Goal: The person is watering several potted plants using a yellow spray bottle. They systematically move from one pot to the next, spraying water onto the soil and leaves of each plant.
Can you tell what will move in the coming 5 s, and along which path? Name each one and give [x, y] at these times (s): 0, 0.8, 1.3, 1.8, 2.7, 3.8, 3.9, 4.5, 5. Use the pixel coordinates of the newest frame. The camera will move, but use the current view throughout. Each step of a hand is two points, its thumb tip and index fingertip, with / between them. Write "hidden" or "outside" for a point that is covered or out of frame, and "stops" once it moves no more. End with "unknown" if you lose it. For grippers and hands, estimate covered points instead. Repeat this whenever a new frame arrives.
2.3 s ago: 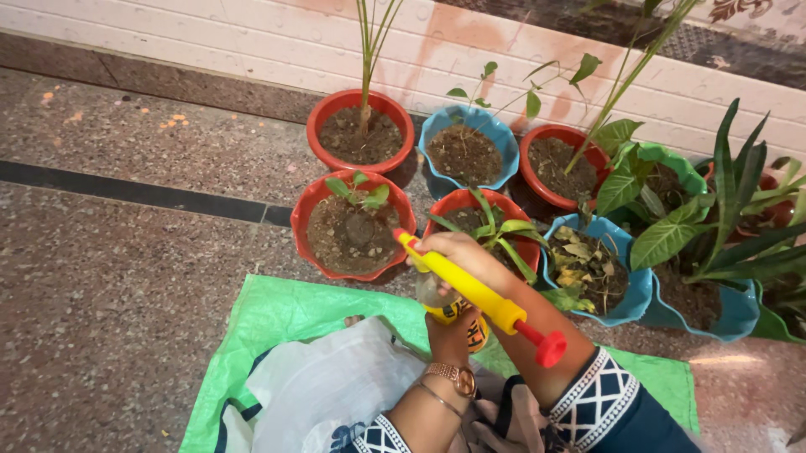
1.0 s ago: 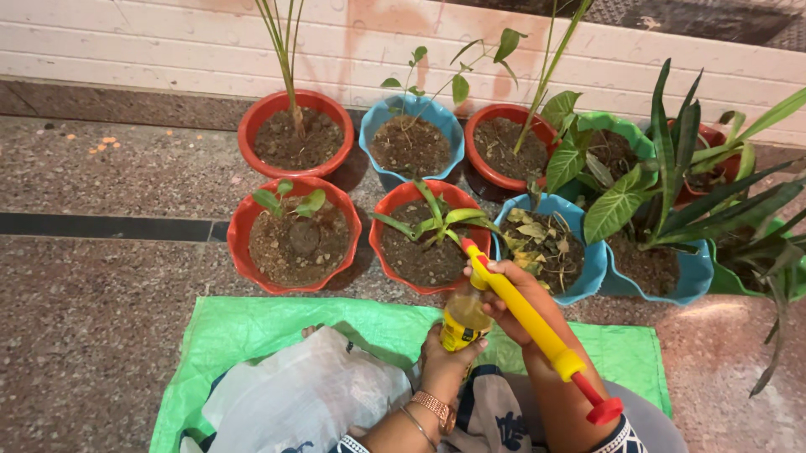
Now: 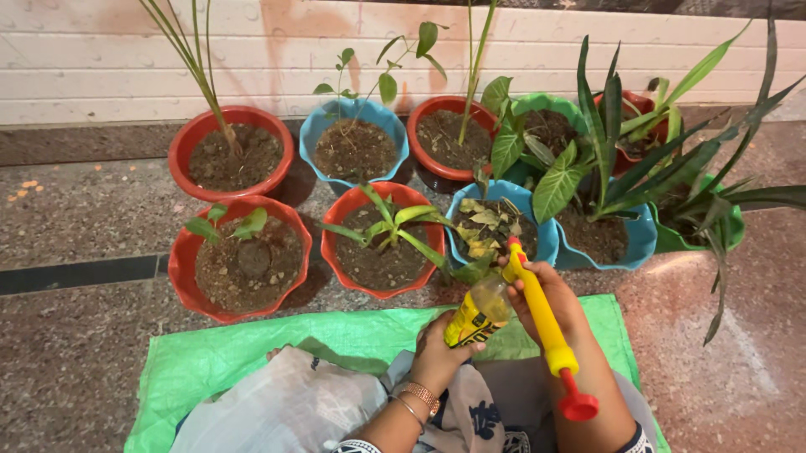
yellow pump spray bottle: [526, 294] [528, 295] [629, 281] [633, 284] [620, 263] [601, 258] [600, 258] [610, 260] [711, 245]
left hand: [482, 347]/[458, 314] [484, 344]/[463, 313] [577, 333]/[546, 294] [573, 332]/[551, 302] [563, 312]/[538, 280] [556, 308]/[519, 272] [557, 308]/[518, 272] [560, 308]/[528, 267] [650, 319]/[604, 280]
right hand: [529, 262]/[512, 254] [529, 260]/[513, 252] [642, 251]/[608, 245] [642, 255]/[614, 252] [630, 236]/[596, 233] [602, 221]/[576, 226] [603, 222]/[575, 226] [614, 228]/[586, 228] [720, 206]/[685, 211]

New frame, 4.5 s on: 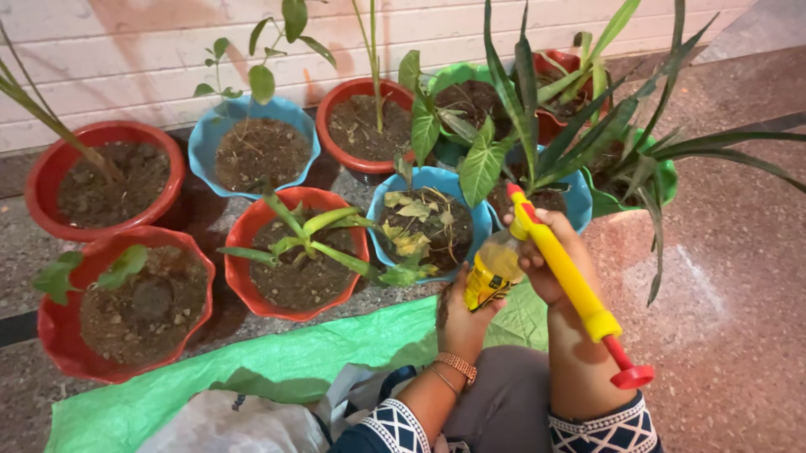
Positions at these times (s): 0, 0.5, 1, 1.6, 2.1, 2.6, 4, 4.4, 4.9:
yellow pump spray bottle: [545, 248] [642, 221] [648, 240] [692, 239] [709, 236] [700, 239] [619, 145] [611, 150] [559, 148]
left hand: [502, 302]/[467, 262] [591, 303]/[544, 268] [578, 297]/[540, 260] [608, 311]/[566, 263] [622, 302]/[589, 258] [610, 305]/[576, 263] [586, 297]/[545, 244] [592, 302]/[546, 245] [556, 282]/[497, 243]
right hand: [544, 214]/[518, 217] [647, 181]/[613, 189] [659, 200]/[620, 200] [721, 196]/[679, 192] [738, 200]/[703, 193] [724, 202]/[687, 198] [639, 91]/[615, 92] [628, 101]/[606, 100] [564, 92]/[534, 98]

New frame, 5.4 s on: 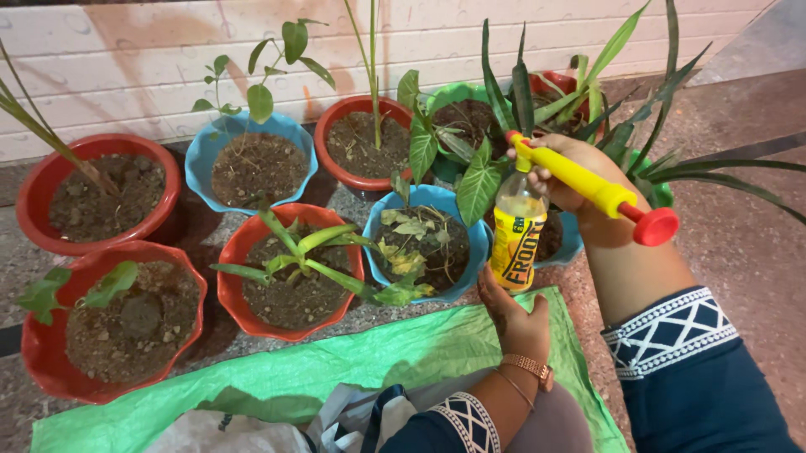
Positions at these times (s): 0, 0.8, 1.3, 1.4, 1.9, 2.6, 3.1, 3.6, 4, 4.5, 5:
yellow pump spray bottle: [542, 186] [509, 224] [476, 260] [475, 260] [442, 227] [454, 227] [429, 246] [428, 251] [281, 274] [260, 287] [209, 289]
left hand: [541, 295]/[484, 263] [462, 223]/[449, 198] [450, 196]/[464, 208] [450, 201]/[462, 217] [405, 158]/[424, 177] [426, 163]/[436, 172] [406, 175]/[426, 198] [402, 187]/[417, 203] [243, 200]/[277, 221] [218, 223]/[251, 235] [149, 226]/[194, 237]
right hand: [530, 138]/[513, 148] [499, 163]/[468, 180] [522, 163]/[444, 175] [524, 162]/[443, 172] [526, 271]/[504, 266] [484, 292]/[453, 297] [464, 315]/[435, 325] [445, 317]/[412, 336] [371, 349]/[363, 350] [359, 359]/[349, 351] [334, 355]/[319, 351]

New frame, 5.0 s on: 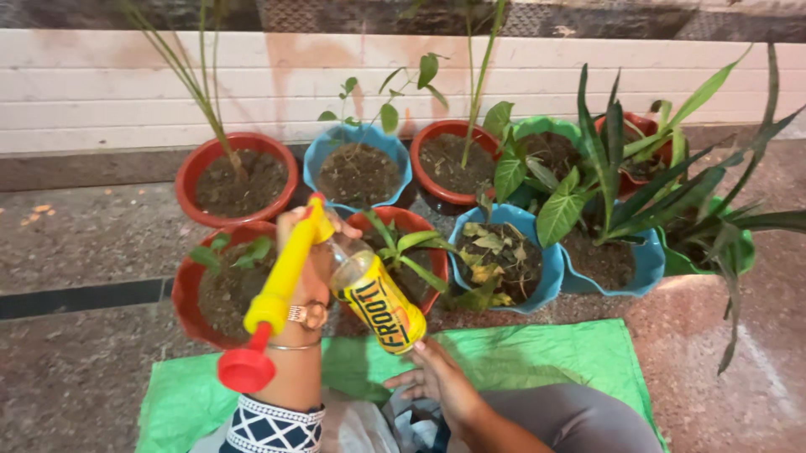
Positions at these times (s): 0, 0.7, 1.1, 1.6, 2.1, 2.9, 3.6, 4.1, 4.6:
yellow pump spray bottle: [330, 267] [254, 282] [254, 280] [250, 340] [256, 336] [253, 334] [366, 339] [367, 345] [368, 346]
left hand: [300, 208]/[330, 221] [211, 235]/[240, 229] [211, 231]/[239, 227] [203, 290]/[241, 279] [214, 287]/[243, 271] [212, 284]/[243, 268] [351, 273]/[378, 298] [357, 277]/[382, 304] [358, 278]/[383, 306]
right hand: [422, 341]/[402, 339] [365, 351]/[354, 344] [369, 350]/[356, 338] [364, 391]/[346, 382] [364, 394]/[349, 387] [360, 394]/[346, 390] [442, 393]/[398, 416] [431, 397]/[392, 427] [431, 396]/[391, 429]

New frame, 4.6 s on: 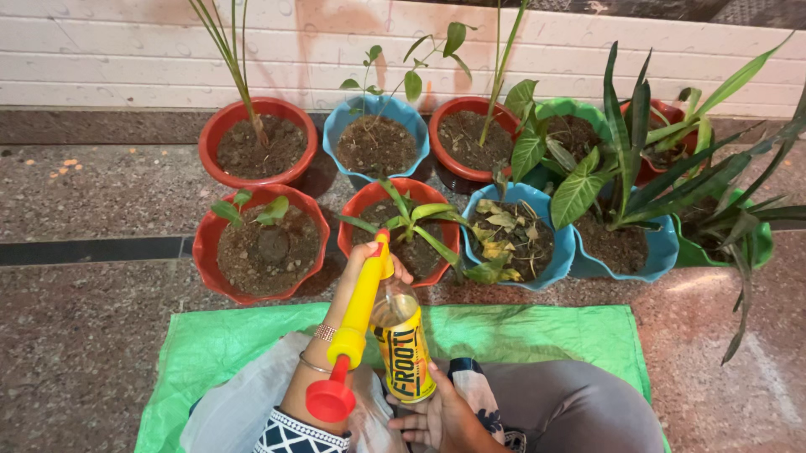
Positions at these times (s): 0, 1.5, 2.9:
yellow pump spray bottle: [378, 311] [378, 284] [485, 276]
left hand: [373, 243]/[396, 272] [368, 222]/[394, 231] [509, 203]/[524, 217]
right hand: [435, 364]/[394, 393] [459, 363]/[436, 368] [520, 367]/[470, 371]

